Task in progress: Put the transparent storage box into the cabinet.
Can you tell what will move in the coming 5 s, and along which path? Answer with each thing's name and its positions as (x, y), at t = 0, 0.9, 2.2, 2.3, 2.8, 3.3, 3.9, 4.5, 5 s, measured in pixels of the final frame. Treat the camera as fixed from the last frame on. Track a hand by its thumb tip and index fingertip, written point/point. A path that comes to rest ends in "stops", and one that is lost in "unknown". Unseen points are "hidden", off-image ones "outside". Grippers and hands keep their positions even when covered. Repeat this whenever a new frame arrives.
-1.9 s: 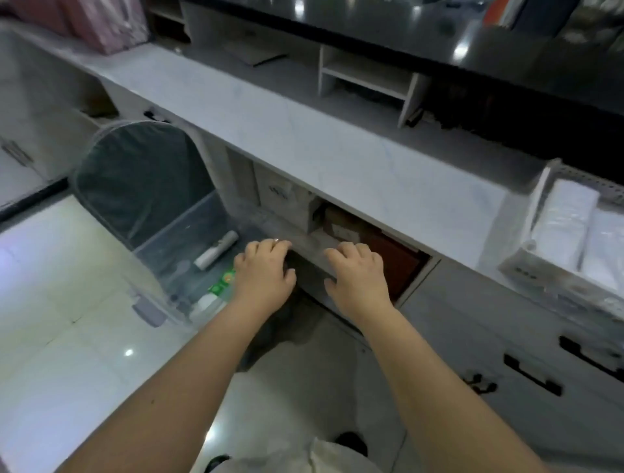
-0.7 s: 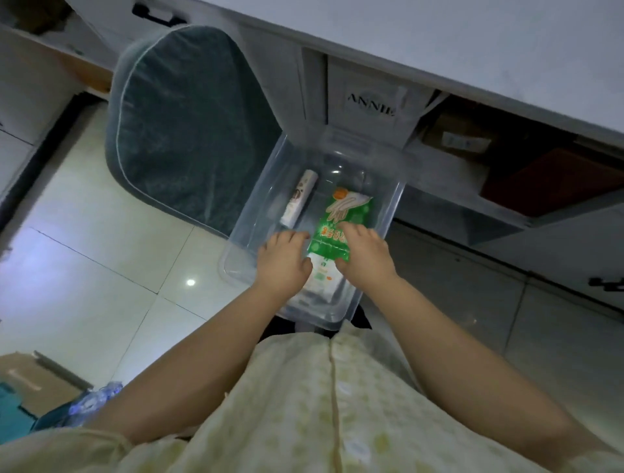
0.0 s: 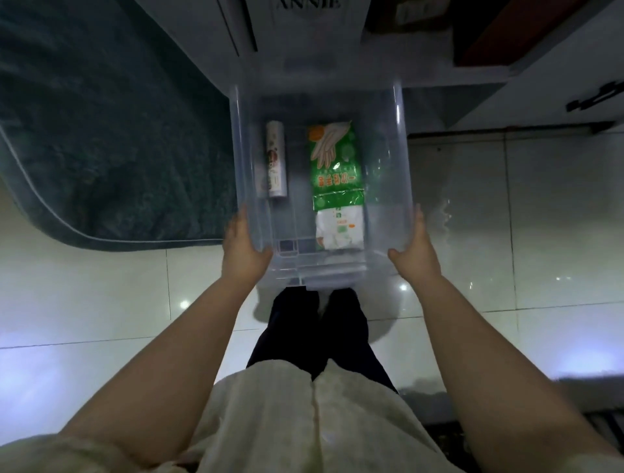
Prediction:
transparent storage box: (322, 183) (577, 227) outside outside outside outside outside outside outside
left hand: (270, 247)/(245, 204) (461, 242)/(483, 180) outside outside outside outside outside outside outside
right hand: (391, 251)/(416, 207) (602, 359)/outside outside outside outside outside outside outside outside

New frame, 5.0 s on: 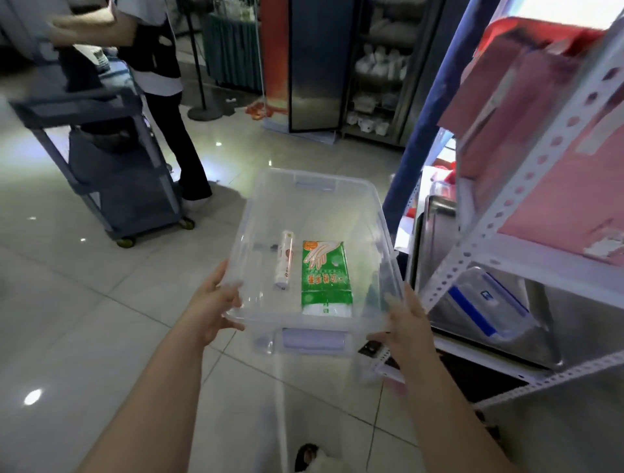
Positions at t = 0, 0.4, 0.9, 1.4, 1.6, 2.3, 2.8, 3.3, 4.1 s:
transparent storage box: (315, 258) (321, 208) (351, 183) (361, 196) (359, 200) (387, 223) (402, 238) (403, 220) (398, 222)
left hand: (244, 293)/(238, 262) (263, 206)/(266, 183) (297, 148)/(314, 136) (324, 144)/(338, 142) (329, 146)/(343, 146) (374, 166)/(385, 165) (396, 179)/(399, 183) (389, 174)/(394, 174) (394, 245)/(414, 254)
right hand: (387, 296)/(399, 281) (358, 218)/(368, 214) (357, 188)/(374, 184) (355, 183)/(367, 188) (343, 179)/(358, 188) (362, 196)/(376, 209) (378, 215)/(391, 225) (371, 210)/(375, 217) (387, 262)/(390, 260)

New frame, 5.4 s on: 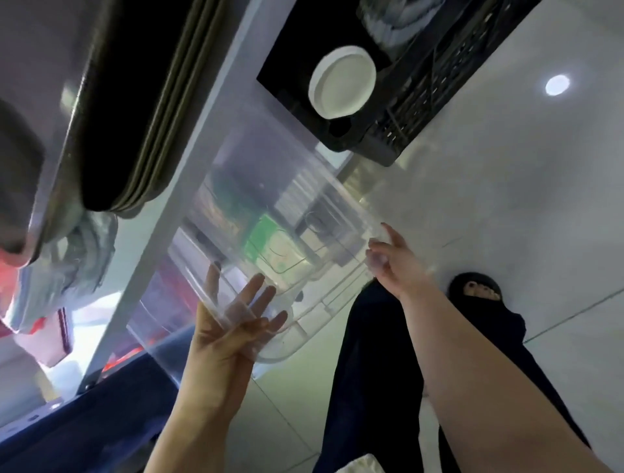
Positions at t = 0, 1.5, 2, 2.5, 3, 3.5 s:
clear plastic box lid: (278, 234) (104, 420) (104, 411) (100, 410) (112, 400) (104, 402)
left hand: (267, 330)/(227, 260) (188, 407)/(179, 388) (179, 399)/(172, 384) (183, 393)/(193, 390) (246, 374)/(219, 348) (226, 365)/(210, 347)
right hand: (367, 246)/(377, 225) (285, 305)/(278, 266) (267, 296)/(270, 260) (268, 284)/(280, 288) (260, 342)/(227, 341) (258, 332)/(229, 326)

